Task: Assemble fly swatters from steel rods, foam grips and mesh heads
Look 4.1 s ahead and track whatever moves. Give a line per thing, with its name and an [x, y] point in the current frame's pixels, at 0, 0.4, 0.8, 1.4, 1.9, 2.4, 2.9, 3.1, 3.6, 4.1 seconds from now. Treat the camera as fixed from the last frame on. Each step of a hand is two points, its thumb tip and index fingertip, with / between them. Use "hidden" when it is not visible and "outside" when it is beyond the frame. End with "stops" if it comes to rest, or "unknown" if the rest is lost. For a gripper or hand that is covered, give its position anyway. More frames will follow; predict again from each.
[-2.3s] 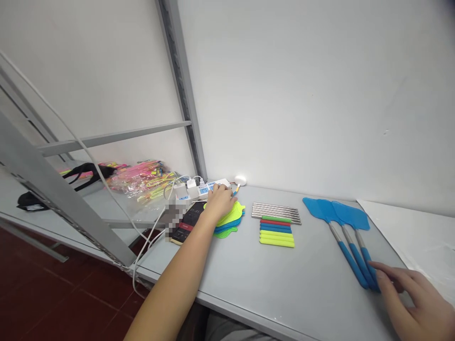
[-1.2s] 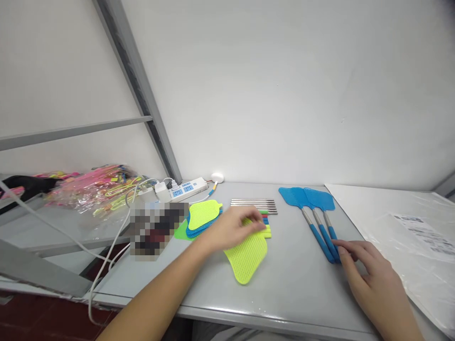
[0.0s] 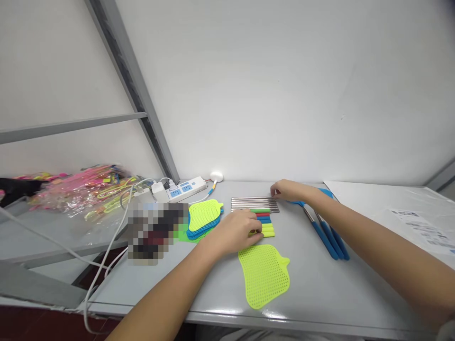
telescopic steel rod: [256, 192] [258, 188] [296, 171] [350, 193] [353, 188] [323, 218] [339, 233] [355, 235] [351, 236] [343, 237]
neon yellow foam grip: [264, 234] [264, 234] [267, 236] [284, 224] [283, 224] [293, 241] [330, 265] [340, 264] [342, 266] [340, 274]
left hand: [264, 236]/[260, 238] [263, 239]/[260, 239] [262, 240]/[260, 238] [271, 224]/[274, 228] [272, 227]/[272, 226] [284, 247]/[289, 243] [300, 259]/[300, 259] [295, 255]/[293, 256] [292, 250]/[290, 256] [292, 250]/[289, 254]

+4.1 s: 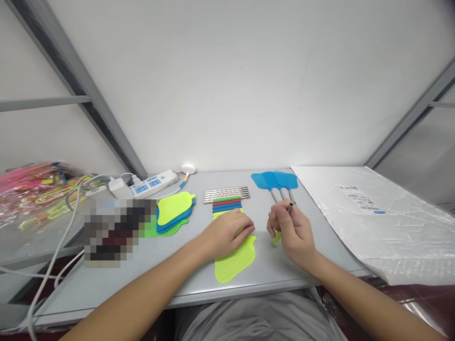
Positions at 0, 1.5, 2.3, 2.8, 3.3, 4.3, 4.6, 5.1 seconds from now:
neon yellow mesh swatter head: [235, 260] [235, 254] [236, 253] [240, 255] [242, 246] [226, 202] stops
telescopic steel rod: [288, 210] [253, 232] [272, 234] [258, 236] [259, 235] [271, 214] stops
left hand: [254, 229]/[253, 233] [243, 253]/[238, 229] [235, 254]/[228, 234] [242, 252]/[236, 235] [243, 245]/[240, 223] [226, 198]/[231, 198] [225, 198]/[230, 197] [231, 204]/[234, 200]
right hand: [278, 209]/[273, 219] [257, 231]/[257, 234] [280, 232]/[286, 238] [262, 246]/[258, 241] [263, 243]/[268, 243] [275, 218]/[268, 216] [279, 217]/[271, 212] [279, 218]/[274, 209]

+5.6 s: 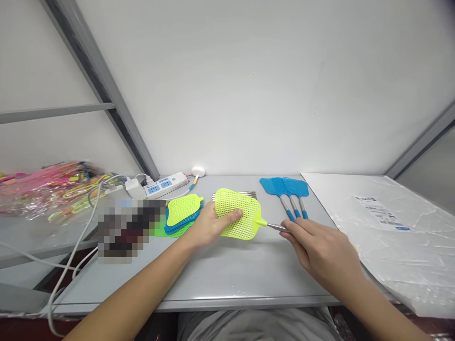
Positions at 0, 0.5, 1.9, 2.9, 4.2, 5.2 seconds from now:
neon yellow mesh swatter head: [238, 214] [241, 214] [220, 184] [272, 190] [128, 245] [66, 227]
telescopic steel rod: [282, 228] [284, 228] [253, 224] hidden [231, 249] [252, 234]
neon yellow foam grip: hidden hidden [271, 246] [313, 293] hidden hidden
left hand: [243, 211]/[248, 207] [246, 212]/[250, 209] [236, 200]/[257, 207] [295, 221]/[313, 230] [227, 246]/[241, 247] [147, 221]/[158, 226]
right hand: [287, 232]/[286, 231] [288, 231]/[286, 231] [266, 232]/[264, 250] [291, 240]/[294, 260] [270, 260]/[269, 253] unknown

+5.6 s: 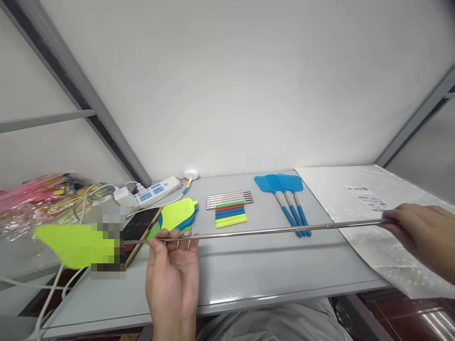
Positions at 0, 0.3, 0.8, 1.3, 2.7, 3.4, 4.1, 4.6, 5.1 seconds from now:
neon yellow mesh swatter head: [77, 245] [83, 250] [55, 241] hidden [122, 238] [149, 258] [152, 258] [171, 259] [144, 254]
telescopic steel rod: [256, 232] [278, 233] [255, 238] [236, 232] [297, 228] [314, 216] [264, 239] [256, 244] [285, 233]
neon yellow foam grip: hidden [452, 216] [435, 227] [428, 217] hidden hidden hidden hidden hidden
left hand: [156, 231]/[169, 231] [212, 235]/[222, 232] [194, 237]/[205, 237] [167, 227]/[176, 231] [230, 228]/[242, 227] [176, 240]/[190, 238] [181, 248]/[187, 235] [189, 248]/[202, 235] [163, 245]/[174, 234]
right hand: [375, 230]/[378, 225] [329, 229]/[336, 232] [324, 233]/[322, 235] [343, 227]/[349, 232] [326, 227]/[328, 227] [277, 227]/[283, 224] [272, 243]/[271, 237] [264, 247]/[266, 239] [297, 236]/[299, 231]

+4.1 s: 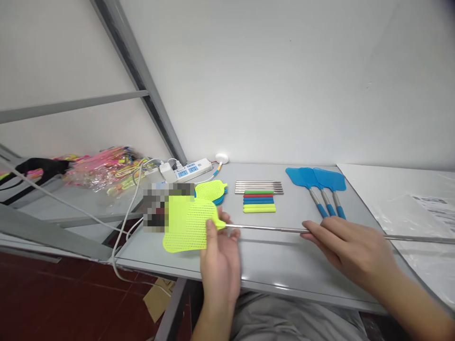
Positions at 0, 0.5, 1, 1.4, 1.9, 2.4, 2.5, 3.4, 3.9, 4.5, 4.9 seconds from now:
neon yellow mesh swatter head: [191, 224] [207, 228] [186, 218] [188, 223] [201, 226] [160, 218] [156, 217] [178, 219] [161, 216] [173, 207] [312, 142]
telescopic steel rod: [299, 230] [290, 233] [325, 228] [327, 225] [290, 229] [293, 221] [285, 221] [263, 224] [240, 224] [243, 236] [332, 174]
neon yellow foam grip: hidden hidden hidden hidden hidden [443, 224] [448, 224] [318, 229] [310, 230] [284, 252] [348, 202]
left hand: [215, 221]/[220, 210] [223, 222]/[233, 213] [199, 214]/[208, 207] [201, 217]/[211, 208] [224, 222]/[237, 214] [174, 214]/[186, 204] [169, 214]/[182, 204] [196, 214]/[212, 206] [177, 214]/[192, 205] [219, 226]/[234, 211] [264, 231]/[263, 209]
right hand: [306, 236]/[306, 229] [299, 237]/[301, 230] [338, 235]/[340, 231] unknown

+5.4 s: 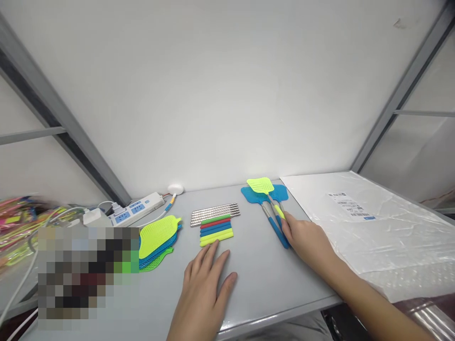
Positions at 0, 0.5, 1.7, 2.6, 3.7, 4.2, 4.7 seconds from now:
telescopic steel rod: [272, 201] [269, 205] [269, 208] hidden hidden [269, 210] [269, 210]
neon yellow foam grip: [280, 213] [278, 218] [279, 224] [279, 236] stops
telescopic steel rod: [215, 207] [215, 207] [215, 207] [215, 207] [215, 210] [226, 193] [248, 218]
neon yellow foam grip: [217, 240] [217, 240] [217, 240] [217, 240] [217, 244] [226, 262] [231, 266]
left hand: [230, 274]/[230, 253] [229, 275]/[231, 255] [230, 274]/[231, 255] [232, 278]/[229, 255] [228, 276]/[226, 252] [226, 274]/[225, 250] [222, 275]/[229, 275]
right hand: [285, 221]/[284, 220] [284, 225]/[283, 222] [283, 229]/[283, 222] [240, 219]/[241, 217] [217, 211]/[216, 207] [238, 194]/[239, 193] unknown

